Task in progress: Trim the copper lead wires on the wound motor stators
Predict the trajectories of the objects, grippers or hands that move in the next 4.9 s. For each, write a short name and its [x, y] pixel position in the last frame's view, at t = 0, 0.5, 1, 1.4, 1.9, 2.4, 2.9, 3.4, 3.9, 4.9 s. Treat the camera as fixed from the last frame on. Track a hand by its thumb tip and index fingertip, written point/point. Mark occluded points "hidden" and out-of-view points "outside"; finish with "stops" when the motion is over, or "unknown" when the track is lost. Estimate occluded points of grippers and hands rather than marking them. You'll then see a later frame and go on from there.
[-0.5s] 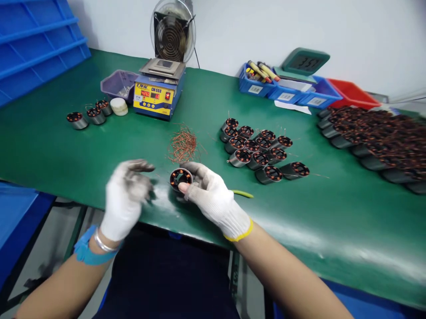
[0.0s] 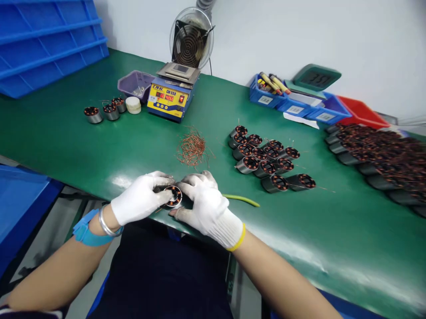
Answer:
copper-wound motor stator: [172, 197] [163, 193] [164, 189] stops
green-handled cutting pliers: [228, 198] [228, 198] [228, 198] [228, 198] [237, 210] [202, 182] [192, 178] [190, 178] [189, 169] [180, 169]
left hand: [173, 190]/[177, 191] [173, 187]/[168, 154] [173, 184]/[166, 151] [172, 177]/[167, 154] [170, 178]/[165, 153] [170, 177]/[164, 151] [169, 179]/[165, 149] [167, 180]/[166, 148] stops
right hand: [168, 214]/[174, 191] [177, 223]/[181, 184] [233, 239]/[234, 197] [240, 237]/[235, 197] [259, 229]/[253, 207] [213, 195]/[211, 167] [204, 191]/[203, 166] [202, 191]/[203, 167] [200, 177]/[196, 159] [195, 173]/[189, 156]

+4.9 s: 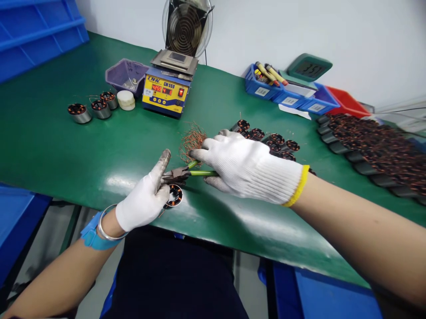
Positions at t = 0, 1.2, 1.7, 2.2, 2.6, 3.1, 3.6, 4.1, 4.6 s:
copper-wound motor stator: [173, 196] [368, 219] hidden hidden hidden hidden hidden hidden hidden
copper-wound motor stator: [79, 113] [79, 113] [79, 113] [128, 162] [177, 199] [171, 197] stops
green-handled cutting pliers: [188, 172] [356, 229] [313, 213] [271, 198] stops
left hand: [174, 187]/[169, 149] [214, 237]/[221, 211] [105, 133]/[55, 109] [146, 163]/[113, 125] [183, 207]/[174, 161] [182, 201]/[165, 156] [182, 200]/[160, 155] [183, 205]/[171, 161] [180, 206]/[176, 168]
right hand: [205, 176]/[196, 157] [344, 242]/[359, 222] unknown

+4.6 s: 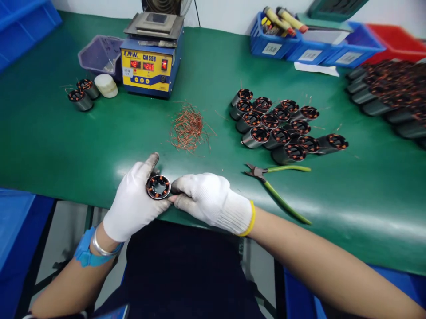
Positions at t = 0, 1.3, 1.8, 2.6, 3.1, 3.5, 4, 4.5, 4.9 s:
left hand: [170, 194]/[161, 155] [162, 188]/[167, 181] [163, 188]/[168, 182] [162, 188]/[167, 181] [166, 188]/[169, 184] [164, 188]/[169, 180] [167, 188]/[172, 187] [166, 199]/[169, 182] [147, 182]/[155, 165]
right hand: [171, 197]/[175, 194] [176, 202]/[184, 191] [198, 169]/[197, 156] [179, 184]/[187, 191] [178, 178]/[185, 151] [169, 184]/[186, 193] [177, 181]/[180, 184] [167, 194]/[175, 203] [173, 196]/[176, 205]

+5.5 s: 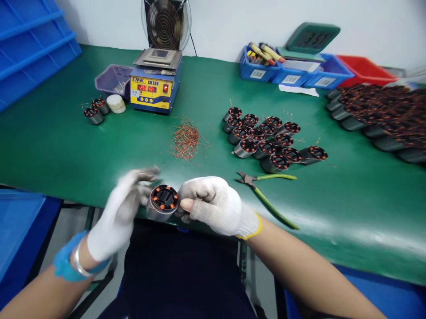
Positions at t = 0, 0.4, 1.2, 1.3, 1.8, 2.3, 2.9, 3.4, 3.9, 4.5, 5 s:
copper-wound motor stator: [163, 202] [163, 218] [162, 194] [160, 198] [153, 193] [157, 174] [157, 172] [157, 172] [152, 178] [185, 184] [182, 185]
green-handled cutting pliers: [258, 184] [258, 184] [258, 184] [258, 184] [258, 184] [258, 184] [254, 186] [189, 192] [190, 184] [202, 168] [199, 168]
left hand: [146, 194]/[156, 208] [138, 196]/[150, 209] [163, 201]/[163, 185] [162, 204]/[161, 197] [164, 199]/[159, 175] [161, 173]/[161, 178] [166, 170]/[165, 175] [165, 171]/[168, 174] [164, 180]/[154, 164] [170, 207]/[160, 207] [146, 181]/[142, 193]
right hand: [177, 204]/[186, 214] [177, 205]/[184, 215] [174, 192]/[177, 200] [174, 195]/[175, 201] [243, 184]/[248, 174] [263, 221]/[278, 182] [252, 194]/[247, 170] [183, 212]/[183, 203] [186, 200]/[185, 191] [186, 191]/[187, 173] [186, 192]/[187, 173]

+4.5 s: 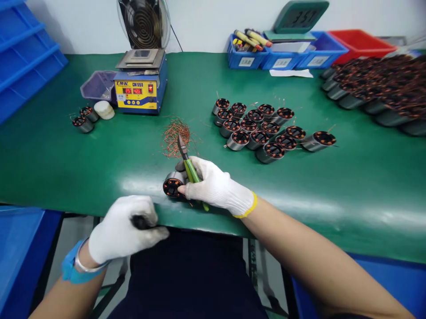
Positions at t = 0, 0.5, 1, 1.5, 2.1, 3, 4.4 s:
green-handled cutting pliers: [189, 167] [185, 167] [188, 164] [189, 165] [182, 170] [189, 174] [175, 156]
left hand: [162, 209]/[152, 211] [131, 187]/[129, 200] [134, 178]/[137, 191] [154, 170]/[153, 161] [169, 179]/[166, 167] [158, 171]/[163, 153] [156, 171]/[162, 148]
right hand: [176, 192]/[177, 172] [175, 193]/[177, 173] [175, 182]/[178, 168] [172, 180]/[177, 169] [170, 184]/[174, 176] [204, 187]/[190, 166] [196, 158]/[177, 150]

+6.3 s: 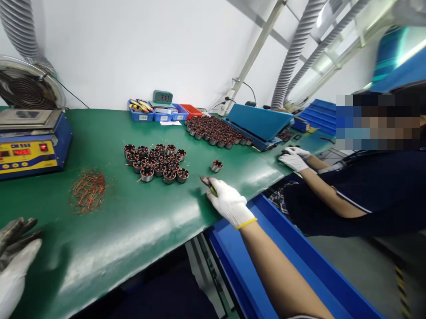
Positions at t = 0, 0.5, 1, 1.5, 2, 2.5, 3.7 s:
copper-wound motor stator: outside outside outside [44, 285] [40, 278] [33, 281] [56, 272]
green-handled cutting pliers: [210, 187] [201, 190] [190, 194] [179, 198] stops

